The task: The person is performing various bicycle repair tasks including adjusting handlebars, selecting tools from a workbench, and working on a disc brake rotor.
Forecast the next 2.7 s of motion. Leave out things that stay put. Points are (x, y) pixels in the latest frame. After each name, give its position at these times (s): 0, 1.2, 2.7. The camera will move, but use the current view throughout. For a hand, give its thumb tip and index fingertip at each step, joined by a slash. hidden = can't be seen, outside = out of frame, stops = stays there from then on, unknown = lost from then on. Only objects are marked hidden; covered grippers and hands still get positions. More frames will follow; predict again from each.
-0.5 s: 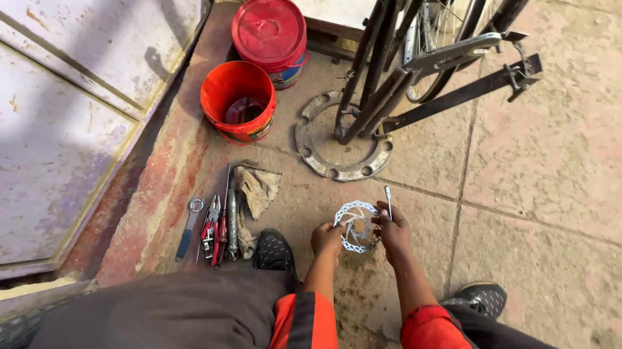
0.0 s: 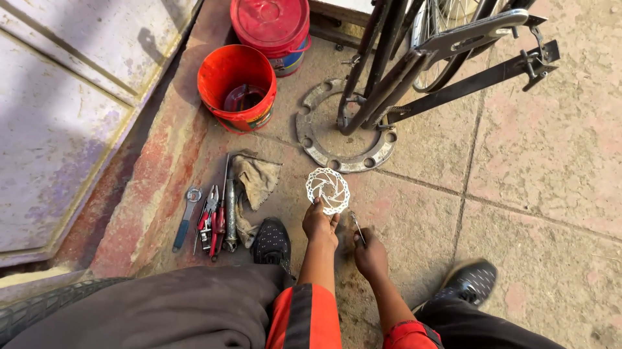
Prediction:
silver disc brake rotor: (328, 190) (357, 203) (340, 212)
small silver wrench: (359, 230) (252, 224) hidden
left hand: (317, 197)/(320, 200) (290, 202)/(308, 200) unknown
right hand: (355, 236)/(353, 235) (376, 209)/(376, 207) (361, 220)/(360, 216)

